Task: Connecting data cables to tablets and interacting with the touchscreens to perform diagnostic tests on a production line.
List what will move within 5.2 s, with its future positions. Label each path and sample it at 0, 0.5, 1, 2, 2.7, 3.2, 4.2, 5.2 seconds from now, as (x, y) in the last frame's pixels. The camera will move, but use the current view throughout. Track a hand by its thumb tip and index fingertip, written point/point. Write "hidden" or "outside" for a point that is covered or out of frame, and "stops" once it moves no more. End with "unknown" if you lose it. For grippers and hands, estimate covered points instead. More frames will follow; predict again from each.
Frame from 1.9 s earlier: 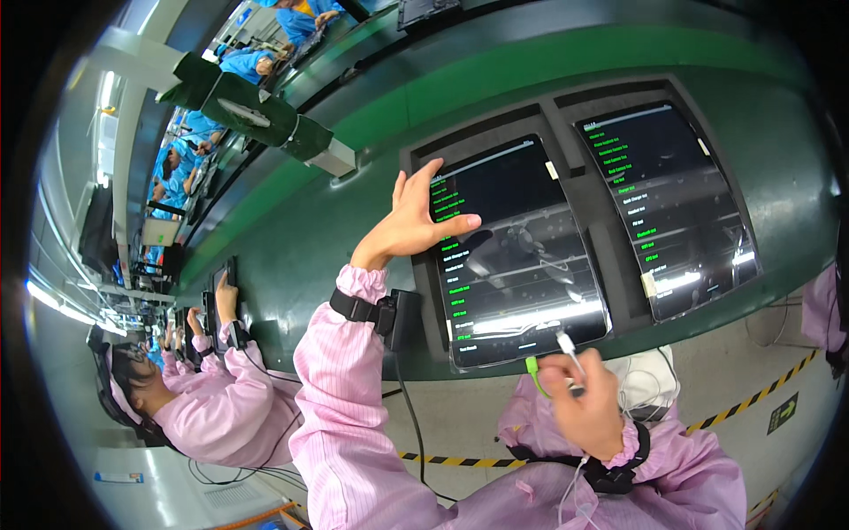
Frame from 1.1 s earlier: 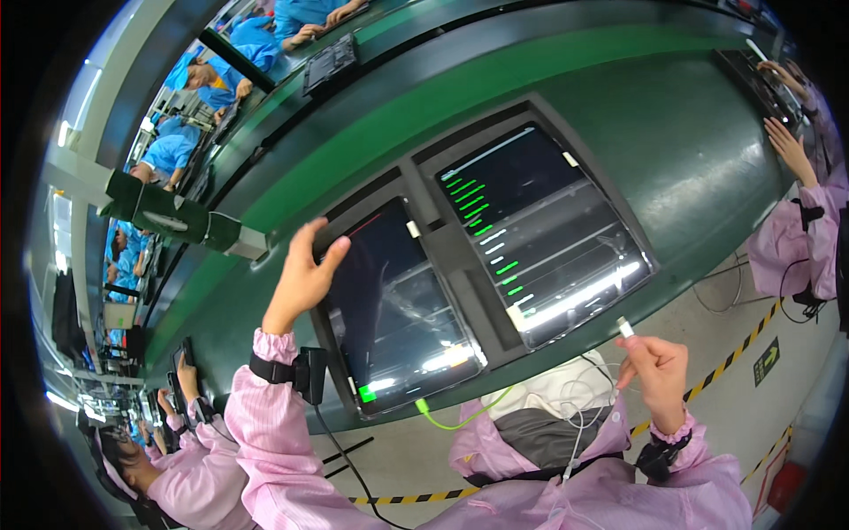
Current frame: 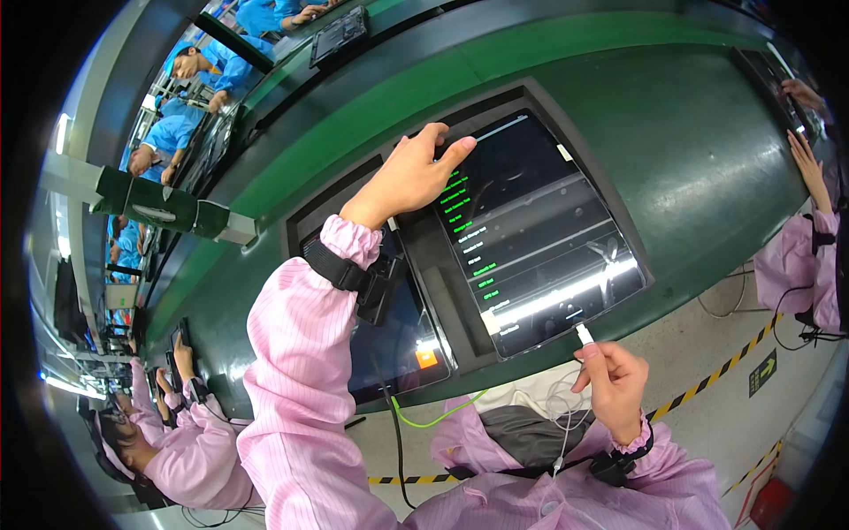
left hand: (467, 144)/(439, 131) (487, 173)/(441, 137) (477, 233)/(443, 143) (473, 353)/(475, 286) (497, 385)/(501, 337) (476, 346)/(468, 273) (479, 341)/(459, 276) (502, 392)/(496, 340)
right hand: (584, 351)/(574, 357) (582, 339)/(568, 359) (575, 347)/(561, 366) (554, 480)/(535, 478) (562, 488)/(536, 488) (617, 363)/(620, 357) (573, 351)/(572, 355) (575, 349)/(576, 352)

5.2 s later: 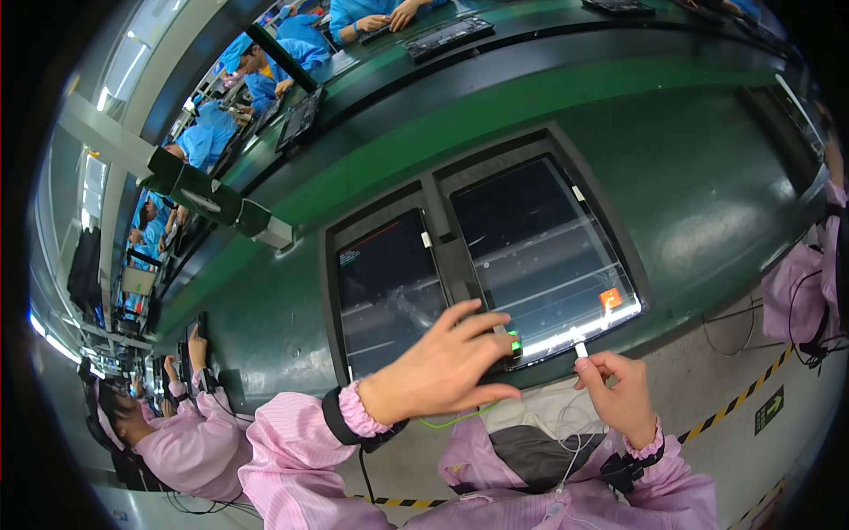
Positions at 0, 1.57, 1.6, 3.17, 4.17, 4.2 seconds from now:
green data cable: (435, 425) (400, 445) (400, 454) (585, 355) (577, 357) (577, 357)
white cable: (581, 350) (409, 460) (408, 471) (603, 359) (421, 403) (420, 404)
black tablet: (391, 294) (399, 307) (402, 307) (414, 317) stops
left hand: (512, 397)/(510, 346) (400, 402)/(335, 345) (402, 401)/(338, 345) (513, 235)/(479, 174) (371, 256)/(341, 223) (368, 255)/(339, 222)
right hand: (580, 365)/(581, 369) (427, 459)/(440, 459) (427, 472)/(438, 472) (592, 371)/(612, 390) (427, 421)/(432, 426) (426, 420)/(432, 425)

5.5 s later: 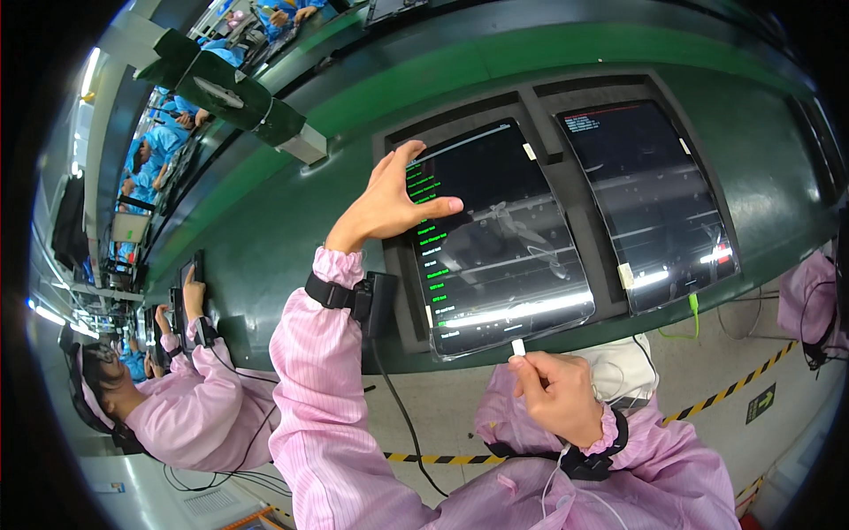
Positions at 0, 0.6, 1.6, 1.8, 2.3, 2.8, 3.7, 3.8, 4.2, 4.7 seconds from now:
left hand: (457, 206)/(416, 146) (433, 217)/(394, 144) (445, 324)/(403, 261) (427, 283)/(396, 236) (421, 252)/(391, 223) (419, 260)/(387, 227) (421, 264)/(386, 228) (425, 265)/(385, 228) (443, 323)/(384, 264) (472, 359)/(389, 279)
right hand: (515, 363)/(518, 375) (555, 373)/(558, 360) (583, 433)/(565, 422) (592, 430)/(572, 402) (532, 385)/(535, 370) (514, 373)/(520, 364) (512, 373)/(520, 366) (513, 374)/(520, 367) (509, 370)/(513, 379) (507, 373)/(507, 388)

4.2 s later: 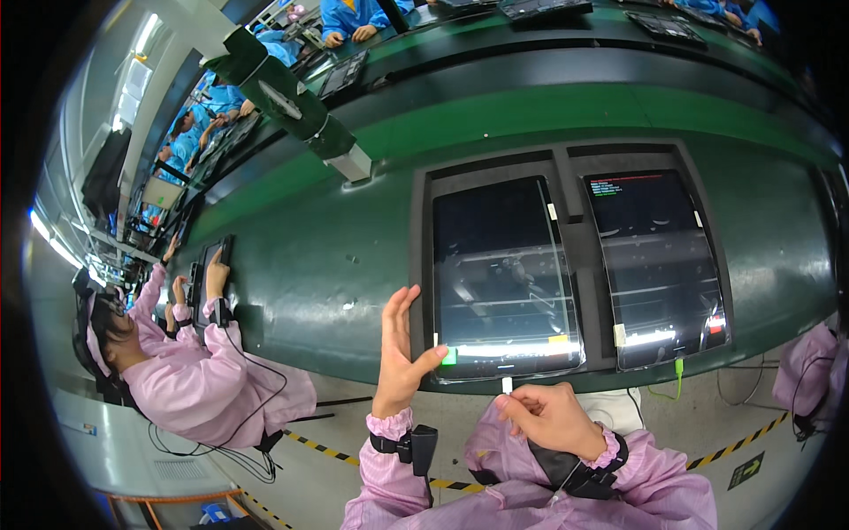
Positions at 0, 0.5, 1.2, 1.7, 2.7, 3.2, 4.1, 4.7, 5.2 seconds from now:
green data cable: (679, 367) (679, 367) (672, 368) (659, 392) (634, 312) (509, 316) (674, 311) stops
white cable: (507, 386) (503, 387) (686, 372) (678, 396) (643, 314) (502, 324) (683, 313) stops
black foam tray: (584, 262) (584, 262) (584, 262) (584, 262) (444, 286) (233, 250) stops
black tablet: (504, 278) (502, 282) (505, 281) (505, 281) (375, 297) (270, 280) stops
black tablet: (657, 268) (657, 268) (657, 268) (657, 268) (533, 291) (265, 271) stops
left hand: (450, 350)/(406, 288) (471, 386)/(408, 302) (639, 374)/(663, 311) (652, 364)/(680, 303) (299, 338)/(313, 334) (324, 253)/(315, 228) (670, 229)/(662, 229) (674, 211)/(669, 213) unknown
right hand: (502, 401)/(504, 410) (499, 404)/(497, 417) (670, 381)/(680, 397) (662, 406)/(679, 419) (640, 323)/(651, 341) (511, 342)/(510, 340) (673, 313)/(687, 344) stops

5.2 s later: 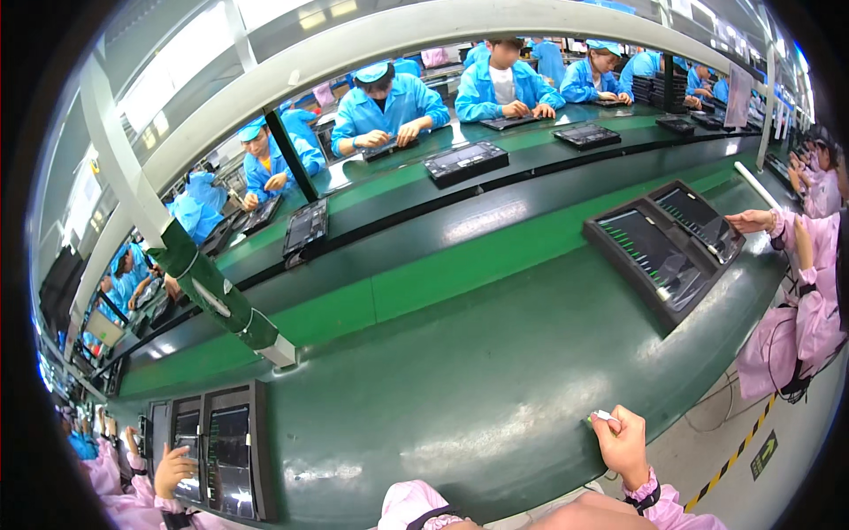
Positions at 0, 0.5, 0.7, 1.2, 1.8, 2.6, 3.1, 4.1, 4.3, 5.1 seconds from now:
green data cable: (589, 420) (589, 419) (585, 419) (615, 413) (691, 379) (688, 259) (683, 284) (530, 482) (581, 477) (664, 404)
white cable: (604, 415) (603, 415) (600, 415) (629, 422) (702, 391) (696, 266) (693, 289) (534, 499) (589, 497) (671, 422)
black foam tray: (667, 245) (667, 245) (667, 245) (650, 253) (651, 255) (644, 254) (638, 275) (484, 416) stops
black tablet: (649, 256) (649, 256) (649, 256) (615, 269) (617, 271) (616, 269) (606, 287) (411, 437) stops
black tablet: (696, 221) (696, 221) (696, 221) (685, 231) (687, 233) (683, 230) (681, 254) (561, 390) stops
right hand: (595, 417)/(614, 432) (595, 418)/(614, 433) (592, 418)/(612, 433) (621, 414)/(631, 443) (692, 381)/(684, 401) (696, 268)/(699, 275) (687, 292)/(693, 303) (543, 501)/(538, 474) (582, 494)/(590, 495) (662, 412)/(662, 436)

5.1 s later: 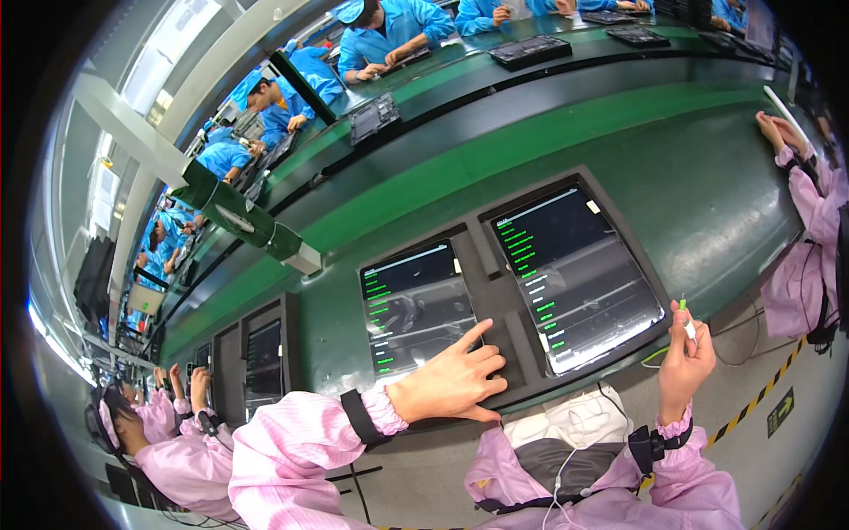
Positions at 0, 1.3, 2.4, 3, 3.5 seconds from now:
green data cable: (683, 306) (674, 315) (467, 430) stops
white cable: (690, 329) (684, 332) (479, 439) (475, 442) (480, 436)
black tablet: (419, 315) (437, 320) (452, 343) stops
left hand: (495, 418)/(488, 387) (525, 415)/(518, 398) (407, 282)/(389, 274) (406, 281)/(388, 277) (407, 288)/(389, 280)
right hand: (681, 315)/(680, 344) (674, 321)/(676, 355) (475, 449)/(486, 453) (471, 453)/(487, 459) (468, 444)/(482, 453)

